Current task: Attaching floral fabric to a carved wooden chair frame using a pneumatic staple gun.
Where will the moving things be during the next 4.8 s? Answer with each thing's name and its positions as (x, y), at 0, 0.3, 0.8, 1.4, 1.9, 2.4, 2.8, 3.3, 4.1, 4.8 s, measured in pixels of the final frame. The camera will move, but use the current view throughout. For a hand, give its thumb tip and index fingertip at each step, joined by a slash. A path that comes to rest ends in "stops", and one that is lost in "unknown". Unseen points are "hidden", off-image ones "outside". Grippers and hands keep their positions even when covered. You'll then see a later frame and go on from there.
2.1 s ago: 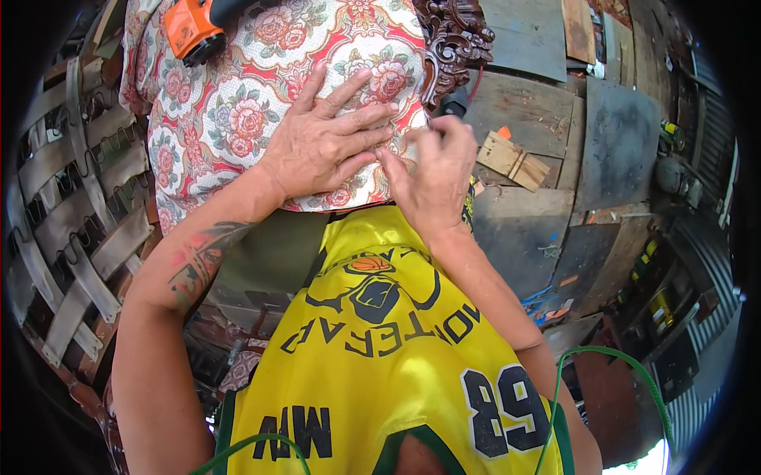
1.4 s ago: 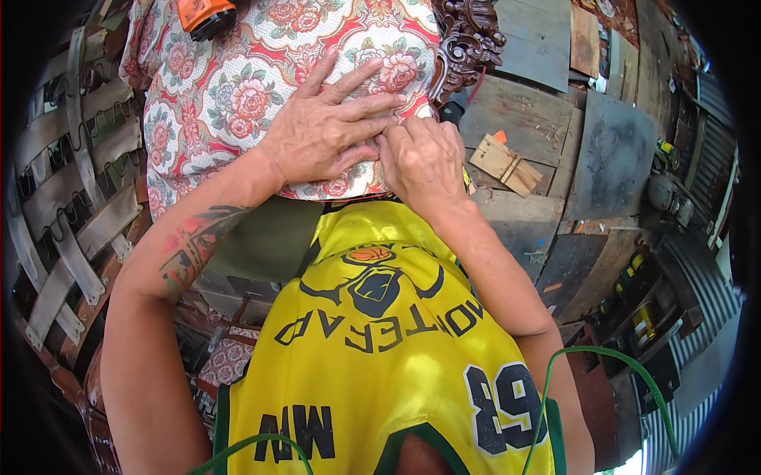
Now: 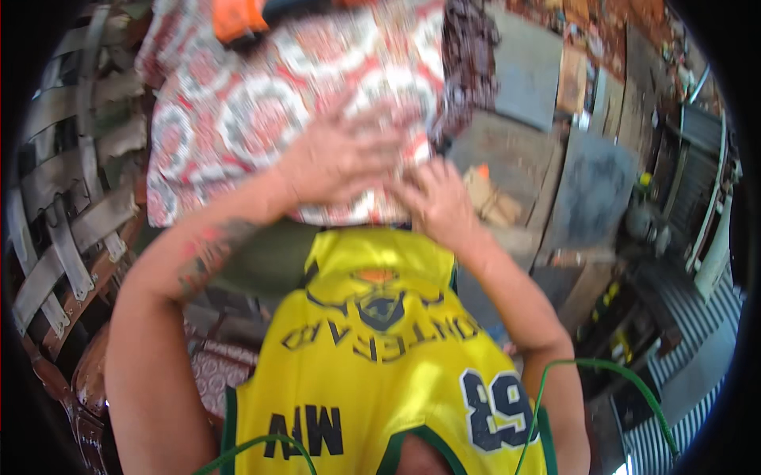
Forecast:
orange pneumatic staple gun: (252, 17) (252, 17) (335, 82) (443, 196) (423, 191) (417, 189) (416, 185) (509, 204) (549, 168) (538, 173)
red and white floral fabric: (295, 107) (278, 68) (287, 110) (287, 127) (283, 127) (284, 129) (281, 127) (282, 125) (327, 45) (345, 31)
left hand: (377, 183)/(390, 164) (380, 188)/(392, 166) (381, 184)/(398, 163) (385, 181)/(400, 161) (384, 184)/(399, 161) (381, 183)/(394, 162) (380, 183)/(403, 159) (380, 180)/(400, 159) (351, 113)/(336, 63) (357, 85)/(344, 51)
right hand: (408, 202)/(393, 182) (376, 89)/(352, 52) outside (443, 232)/(453, 219) (427, 216)/(437, 207) (422, 214)/(433, 203) (416, 213)/(427, 201) (487, 226)/(502, 216) (531, 190)/(535, 180) (535, 196)/(538, 185)

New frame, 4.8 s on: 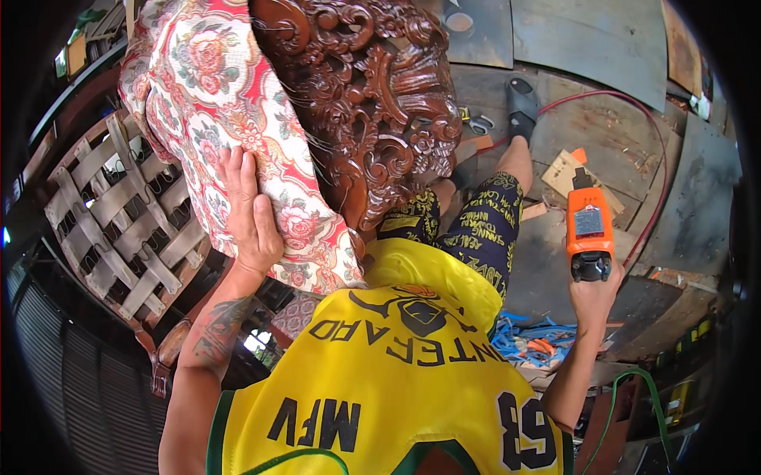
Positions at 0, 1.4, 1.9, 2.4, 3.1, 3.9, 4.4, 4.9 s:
orange pneumatic staple gun: (589, 226) (570, 235) (570, 230) (567, 234) (554, 273) (353, 182) (352, 167) (342, 173)
red and white floral fabric: (232, 137) (230, 133) (207, 144) (228, 147) (234, 146) (256, 172) stops
left hand: (258, 195)/(245, 152) (291, 175)/(282, 176) (269, 204)/(273, 184) (265, 231)/(236, 180) (300, 207)/(325, 176) (317, 199)/(334, 173) (321, 202)/(338, 181) (324, 198)/(336, 165)
right hand: (578, 256)/(590, 239) (569, 269)/(579, 237) (570, 260)/(575, 247) (565, 269)/(579, 240) (544, 303)/(563, 254) (365, 230)/(369, 188) (366, 209)/(366, 175) (355, 212)/(359, 172)

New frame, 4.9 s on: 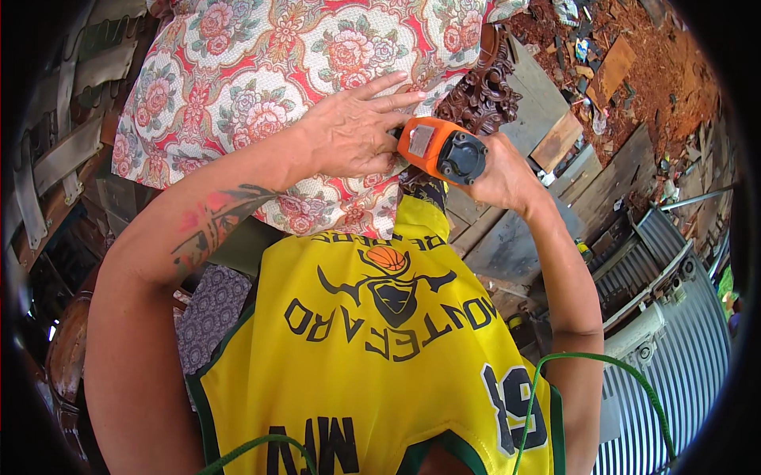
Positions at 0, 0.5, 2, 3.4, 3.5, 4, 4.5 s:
orange pneumatic staple gun: (439, 150) (443, 140) (435, 149) (511, 211) (510, 212) (501, 214) (501, 218)
red and white floral fabric: (297, 93) (299, 92) (299, 93) (412, 23) (408, 17) (445, 19) (426, 7)
left hand: (395, 156)/(407, 136) (394, 160)/(400, 141) (390, 154)/(392, 139) (415, 64)/(451, 47) (417, 70)/(450, 59) (442, 50)/(452, 45) (412, 38)/(436, 41)
right hand: (452, 178)/(449, 155) (445, 170)/(443, 151) (455, 173)/(453, 160) (501, 226)/(506, 224) (498, 227)/(504, 225) (498, 232)/(500, 229) (497, 228)/(502, 231)

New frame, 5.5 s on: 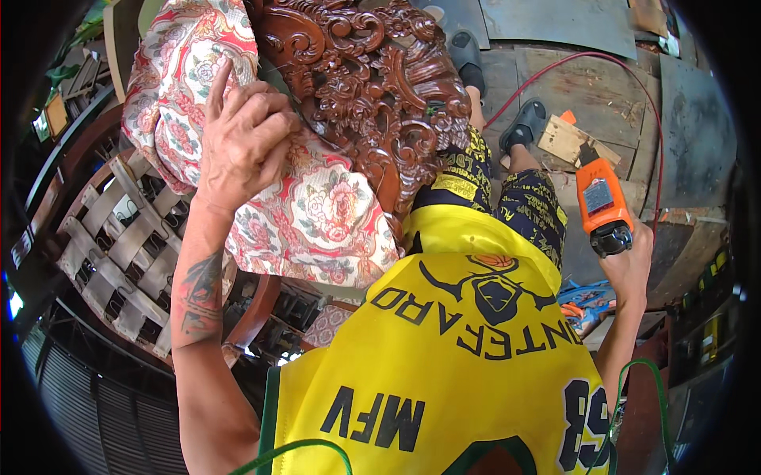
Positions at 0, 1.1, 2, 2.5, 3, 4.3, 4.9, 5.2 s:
orange pneumatic staple gun: (602, 202) (597, 205) (594, 192) (596, 195) (501, 143) (328, 54) (329, 49) (319, 62)
red and white floral fabric: (244, 148) (240, 145) (226, 125) (234, 121) (236, 136) (257, 154) stops
left hand: (280, 131)/(285, 126) (280, 116)/(290, 106) (270, 130)/(276, 119) (271, 143)/(272, 99) (274, 111)/(287, 76) (293, 104)/(307, 80) (297, 100)/(307, 70) (294, 102)/(302, 76)
right hand: (604, 228)/(613, 190) (598, 234)/(611, 194) (598, 220)/(608, 184) (597, 226)/(614, 192) (534, 199)/(502, 87) (350, 79)/(345, 46) (349, 70)/(343, 43) (335, 80)/(328, 54)

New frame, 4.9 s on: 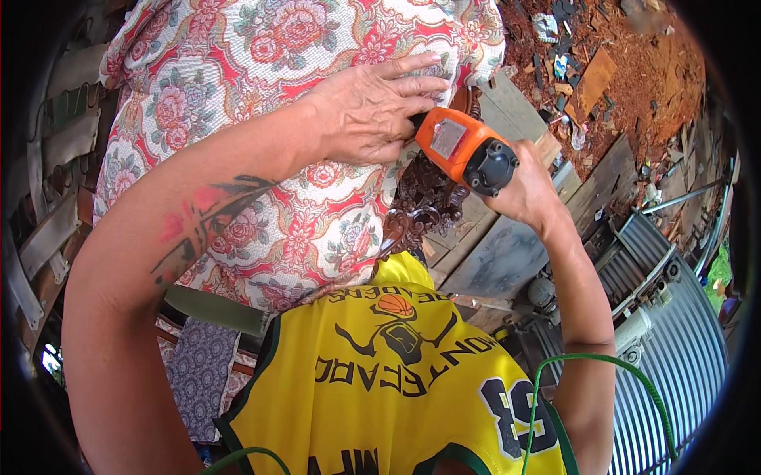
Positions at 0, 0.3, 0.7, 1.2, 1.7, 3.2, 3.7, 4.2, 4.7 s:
orange pneumatic staple gun: (464, 150) (458, 152) (494, 173) (480, 278) (455, 297) (444, 296) (447, 295) (473, 283) (470, 277)
red and white floral fabric: (276, 125) (277, 120) (297, 134) (343, 136) (330, 119) (360, 134) (352, 122) (318, 125) (304, 129)
left hand: (400, 140)/(416, 125) (398, 140)/(410, 124) (386, 140)/(411, 125) (368, 162)/(388, 151) (359, 123)/(362, 122) (356, 141)/(380, 153) (332, 159)/(368, 156) (347, 168)/(369, 151) (352, 168)/(372, 151)
right hand: (476, 182)/(473, 156) (469, 181)/(464, 154) (504, 208)/(496, 173) (473, 294)/(489, 270) (447, 315)/(459, 293) (439, 311)/(451, 293) (438, 312)/(455, 290) (466, 302)/(485, 267) (471, 290)/(486, 254)

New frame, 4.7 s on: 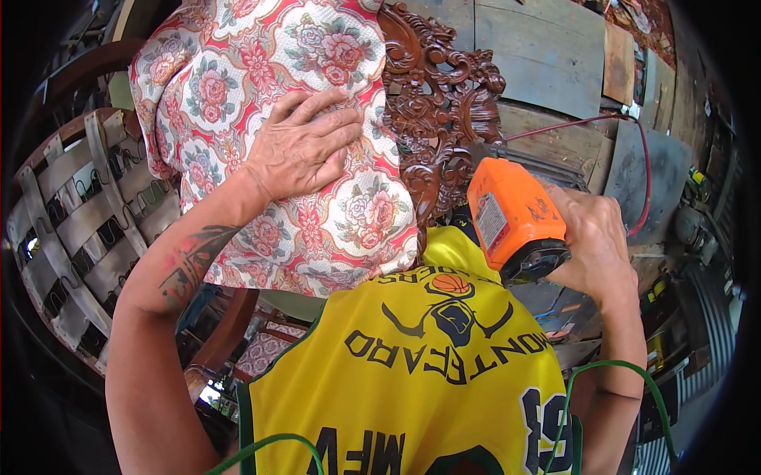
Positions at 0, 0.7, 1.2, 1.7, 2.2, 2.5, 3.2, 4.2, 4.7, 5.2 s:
orange pneumatic staple gun: (515, 220) (419, 157) (419, 142) (412, 139) (405, 144) (412, 147) (579, 128) (578, 275) (615, 251) (652, 170)
red and white floral fabric: (276, 142) (269, 147) (279, 149) (280, 149) (285, 151) (283, 153) (281, 146) (279, 169) (285, 163) (285, 187)
left hand: (338, 150)/(356, 125) (367, 194)/(354, 146) (372, 188)/(358, 147) (369, 186)/(363, 150) (370, 193)/(357, 137) (369, 191)/(356, 133) (363, 188)/(362, 150) (313, 220)/(280, 192) (289, 243)/(264, 239) (314, 269)/(294, 277)
right hand: (525, 237)/(525, 181) (453, 176)/(427, 132) (441, 162)/(423, 131) (436, 158)/(415, 130) (426, 167)/(402, 128) (427, 171)/(411, 132) (593, 183)/(593, 144) (565, 288)/(572, 287) (604, 268)/(614, 261) (642, 192)/(649, 186)

